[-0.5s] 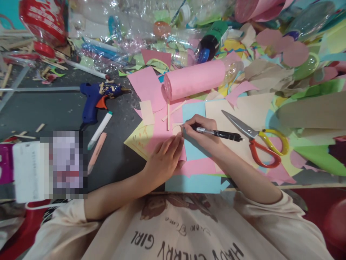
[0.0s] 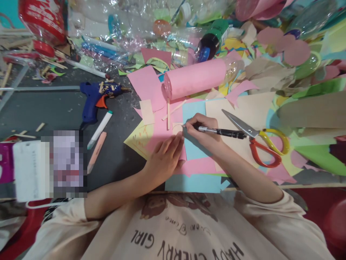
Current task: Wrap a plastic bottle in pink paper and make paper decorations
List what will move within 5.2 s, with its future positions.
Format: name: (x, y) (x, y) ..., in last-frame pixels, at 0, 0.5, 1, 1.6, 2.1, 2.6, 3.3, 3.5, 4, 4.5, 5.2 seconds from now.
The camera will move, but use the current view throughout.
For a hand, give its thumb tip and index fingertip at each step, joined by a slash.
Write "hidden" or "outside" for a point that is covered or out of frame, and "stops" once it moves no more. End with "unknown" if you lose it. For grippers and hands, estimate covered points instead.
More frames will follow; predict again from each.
black pen: (217, 131) (220, 131) (209, 140) (228, 130) (213, 137) (216, 135) (220, 132) (207, 134) (199, 133) (203, 143) (203, 140)
small beige paper piece: (178, 129) (178, 129) (178, 128) (192, 120) (187, 124) (190, 127) (193, 131) (189, 134) (187, 132) stops
small beige paper piece: (147, 111) (147, 111) (147, 111) (147, 111) (148, 112) (148, 119) (177, 133) (178, 132) stops
left hand: (181, 157)/(182, 138) (181, 157)/(182, 138) (181, 154)/(182, 140) (158, 131)/(167, 128) (150, 125)/(150, 116) (140, 119)/(143, 120) (176, 146)/(180, 142) (173, 145)/(180, 144) (176, 149)/(181, 142) stops
right hand: (187, 127)/(192, 132) (189, 127)/(194, 132) (186, 123)/(180, 124) (202, 113)/(200, 107) (195, 120)/(187, 114) unknown

